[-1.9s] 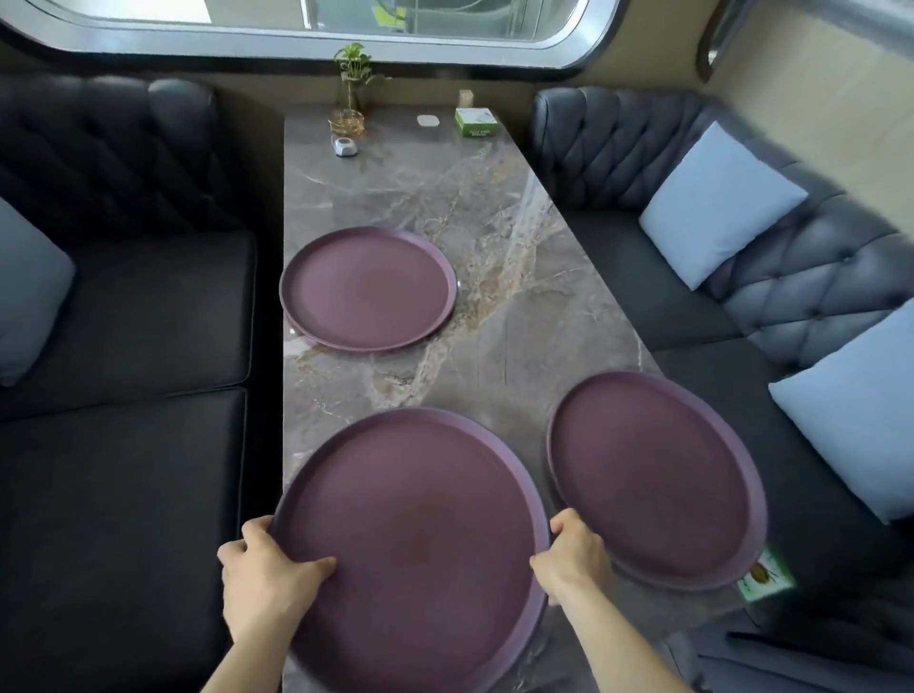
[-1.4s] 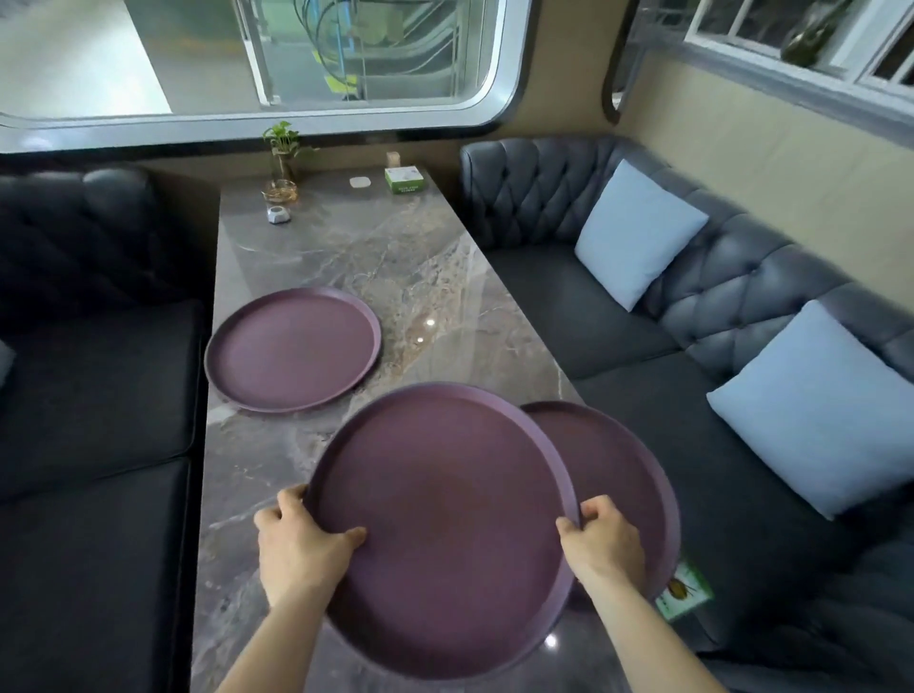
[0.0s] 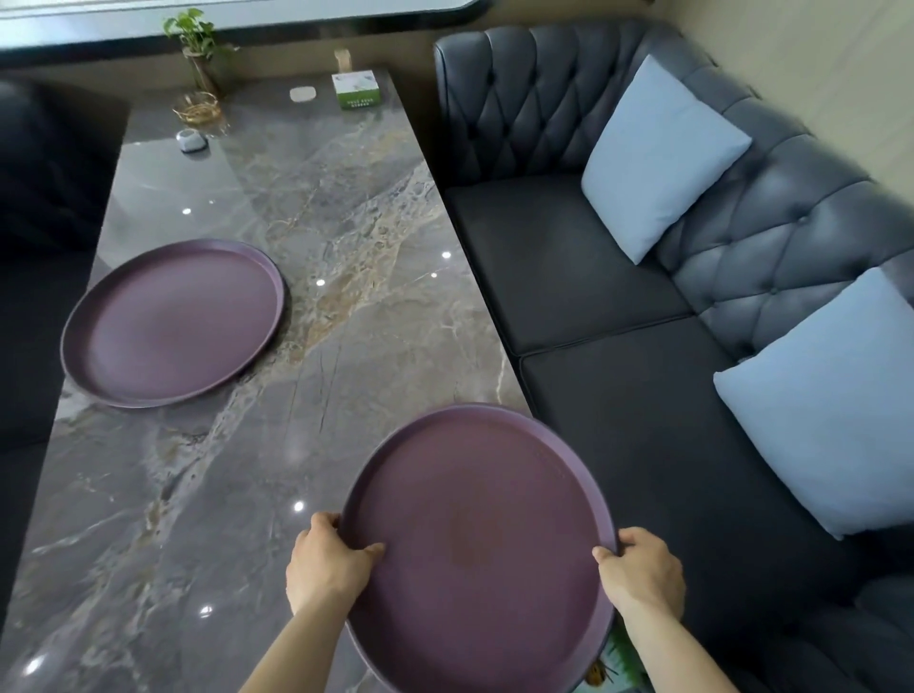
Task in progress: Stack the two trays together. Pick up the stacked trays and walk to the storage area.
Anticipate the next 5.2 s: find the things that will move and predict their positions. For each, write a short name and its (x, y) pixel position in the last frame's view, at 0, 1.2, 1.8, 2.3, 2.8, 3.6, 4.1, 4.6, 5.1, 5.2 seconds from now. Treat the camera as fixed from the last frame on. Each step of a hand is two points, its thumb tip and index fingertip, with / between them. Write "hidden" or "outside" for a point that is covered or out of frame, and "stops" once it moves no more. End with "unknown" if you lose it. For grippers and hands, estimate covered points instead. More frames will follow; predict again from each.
round purple tray: (477, 554) (167, 382) (174, 328) (175, 321) (185, 358) (237, 494) (209, 474) (144, 375) (188, 380) (154, 388)
left hand: (384, 544)/(340, 521) (79, 402)/(36, 397) (90, 338)/(58, 337) (97, 335)/(59, 332) (98, 373)/(60, 375) (141, 517)/(101, 529) (87, 470)/(88, 487) outside outside outside
right hand: (599, 549)/(604, 549) (293, 344)/(286, 339) (282, 297)/(284, 292) (282, 293)/(291, 284) (291, 326)/(307, 315) (342, 456)/(373, 448) (337, 402)/(355, 394) (330, 289)/(368, 301) (385, 279)/(383, 268) (362, 278)/(364, 265)

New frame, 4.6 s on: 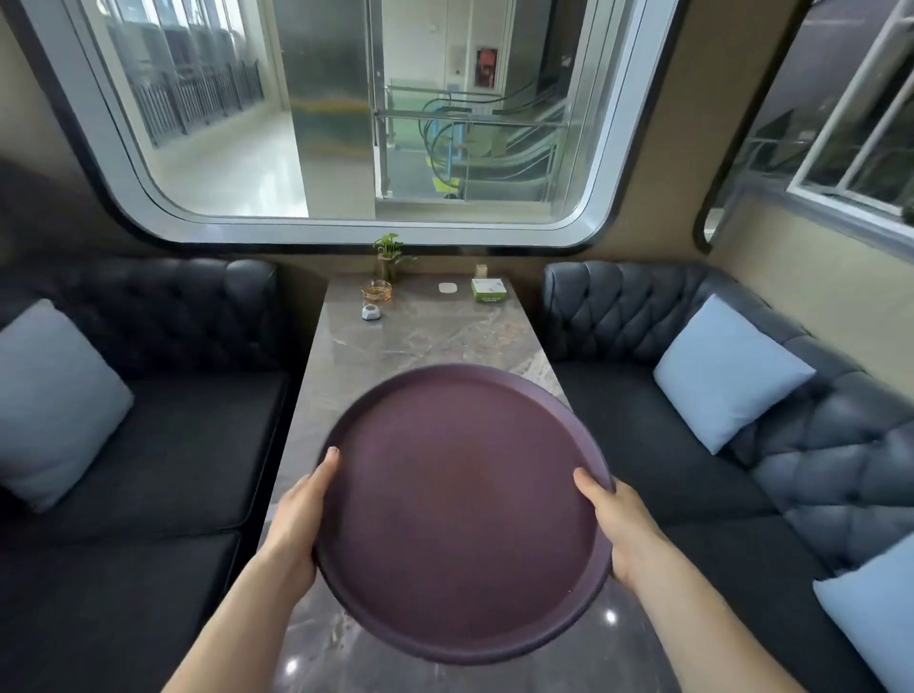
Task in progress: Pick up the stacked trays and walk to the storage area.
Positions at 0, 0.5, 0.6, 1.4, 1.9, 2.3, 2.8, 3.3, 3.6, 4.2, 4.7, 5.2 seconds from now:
round purple tray: (463, 512) (518, 521) (508, 523) hidden hidden hidden hidden hidden hidden hidden hidden hidden
left hand: (342, 451)/(356, 473) (387, 497)/(385, 498) (380, 504)/(368, 506) unknown
right hand: (572, 469)/(576, 476) (622, 471)/(615, 462) (610, 468)/(601, 457) outside unknown

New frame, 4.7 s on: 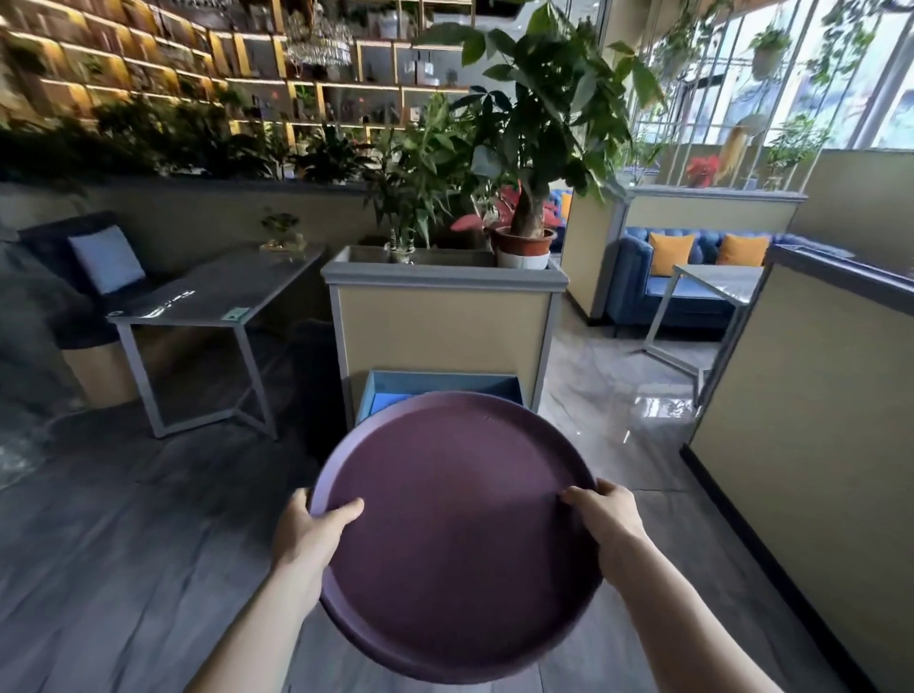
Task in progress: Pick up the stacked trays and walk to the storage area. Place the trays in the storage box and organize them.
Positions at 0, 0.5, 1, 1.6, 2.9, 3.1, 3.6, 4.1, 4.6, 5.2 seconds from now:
round purple tray: (456, 536) (445, 423) (442, 406) (445, 429) stops
left hand: (361, 500)/(315, 486) (385, 401)/(355, 399) (395, 391)/(369, 392) (403, 418)/(375, 423) (404, 425)/(387, 423) (394, 424)/(388, 422) (390, 425)/(384, 423) (400, 428)/(390, 411) (431, 431)/(417, 418) (444, 435)/(424, 420)
right hand: (560, 500)/(561, 499) (513, 405)/(516, 406) (503, 391)/(501, 395) (502, 415)/(499, 420) (502, 425)/(501, 425) (500, 424)/(506, 425) (498, 425)/(504, 426) (499, 427)/(504, 426) (490, 437)/(502, 421) (452, 432)/(466, 418)

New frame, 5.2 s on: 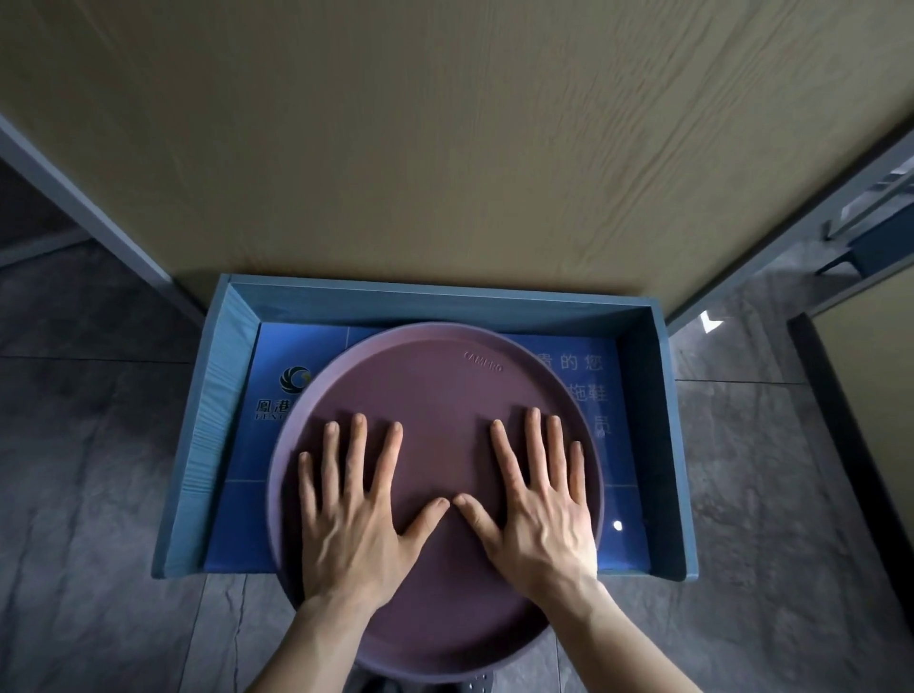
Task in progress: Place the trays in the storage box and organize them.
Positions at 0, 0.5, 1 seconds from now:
left hand: (439, 503)/(387, 432) (410, 491)/(369, 427) (279, 448)/(279, 417)
right hand: (461, 493)/(500, 425) (546, 521)/(605, 483) (552, 562)/(569, 564)

